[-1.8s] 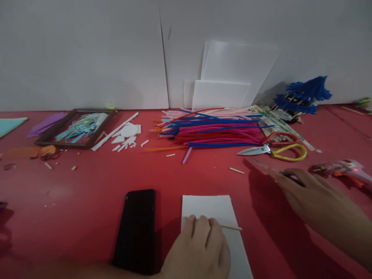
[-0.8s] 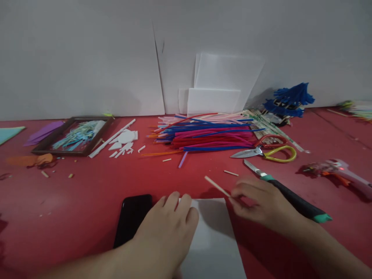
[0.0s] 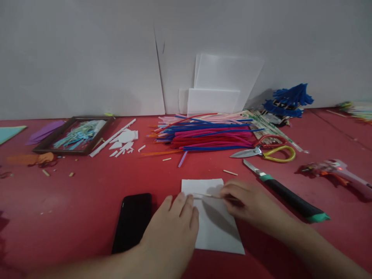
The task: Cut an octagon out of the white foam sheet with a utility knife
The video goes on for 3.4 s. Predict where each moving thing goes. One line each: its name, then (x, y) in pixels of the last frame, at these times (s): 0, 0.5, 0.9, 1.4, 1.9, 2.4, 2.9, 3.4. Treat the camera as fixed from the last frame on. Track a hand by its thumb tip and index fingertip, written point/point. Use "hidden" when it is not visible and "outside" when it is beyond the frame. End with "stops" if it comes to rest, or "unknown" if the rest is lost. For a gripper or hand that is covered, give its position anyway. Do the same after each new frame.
white foam sheet: (209, 214) (205, 217) (205, 222) stops
long wooden stick: (209, 196) (208, 207) (209, 215) (205, 219) (206, 217) stops
left hand: (188, 240)/(197, 210) (206, 245)/(211, 228) (201, 254)/(213, 242) (212, 248)/(216, 232) (213, 256)/(219, 237) (212, 254)/(218, 243) (210, 254)/(216, 239) (210, 254)/(215, 239)
right hand: (227, 198)/(222, 204) (224, 209)/(223, 211) (232, 216)/(225, 222) (230, 214)/(223, 219) (232, 214)/(231, 226) (233, 213)/(227, 222) stops

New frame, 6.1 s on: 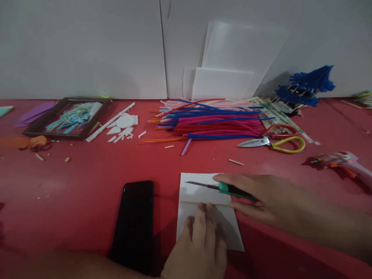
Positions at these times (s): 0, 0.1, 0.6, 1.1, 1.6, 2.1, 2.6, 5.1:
black and green utility knife: (234, 191) (235, 191) (236, 197) (235, 197) (232, 196) (228, 205) (229, 203) hidden
long wooden stick: (206, 203) (207, 203) (206, 203) (205, 203) (206, 203) (206, 204) (205, 204) (206, 219)
left hand: (221, 244)/(220, 225) (221, 243)/(219, 224) (220, 243)/(220, 224) (216, 245)/(220, 225) (217, 242)/(219, 223) (218, 245)/(220, 222) (216, 245)/(220, 221) (203, 224)/(205, 219)
right hand: (231, 201)/(216, 188) (232, 201)/(219, 192) (236, 203)/(219, 198) (237, 202)/(219, 201) (230, 201)/(214, 193) (243, 211)/(205, 202) (246, 210)/(204, 202) unknown

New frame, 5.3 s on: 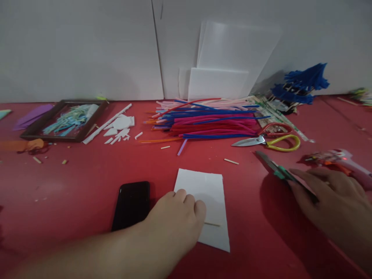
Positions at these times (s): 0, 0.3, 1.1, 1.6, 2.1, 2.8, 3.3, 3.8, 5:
white foam sheet: (200, 205) (198, 204) (209, 208) (214, 215) (214, 225) (214, 222) (215, 225) stops
long wooden stick: (196, 221) (164, 156) (161, 157) stops
short wooden stick: (231, 161) (231, 161) (231, 161) (231, 160) (217, 184) (217, 198) (212, 204) (211, 209) (213, 209)
left hand: (184, 213)/(190, 216) (149, 163)/(159, 164) (188, 210)/(188, 193) (205, 258)/(211, 212) (200, 258)/(202, 213) (213, 269)/(206, 211) unknown

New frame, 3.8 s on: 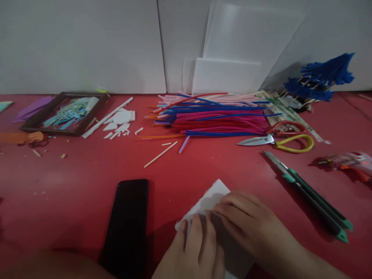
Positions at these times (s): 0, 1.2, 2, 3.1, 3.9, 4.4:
left hand: (211, 252)/(214, 235) (213, 249)/(218, 232) (211, 245)/(216, 232) (209, 243)/(216, 231) (211, 245)/(217, 234) (212, 249)/(216, 233)
right hand: (223, 208)/(215, 218) (225, 206)/(223, 216) stops

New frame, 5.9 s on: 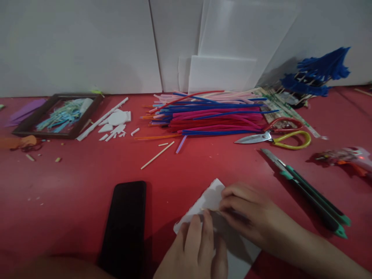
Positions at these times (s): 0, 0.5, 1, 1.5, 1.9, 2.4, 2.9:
right hand: (224, 204)/(222, 217) (223, 205)/(221, 215) (217, 207)/(218, 219) (217, 207)/(219, 220) (216, 208)/(217, 219) (222, 209)/(222, 217) (222, 208)/(224, 218)

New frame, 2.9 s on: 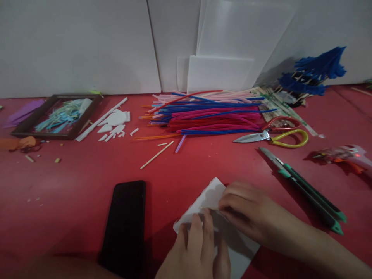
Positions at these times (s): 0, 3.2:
left hand: (211, 247)/(214, 233) (210, 247)/(217, 240)

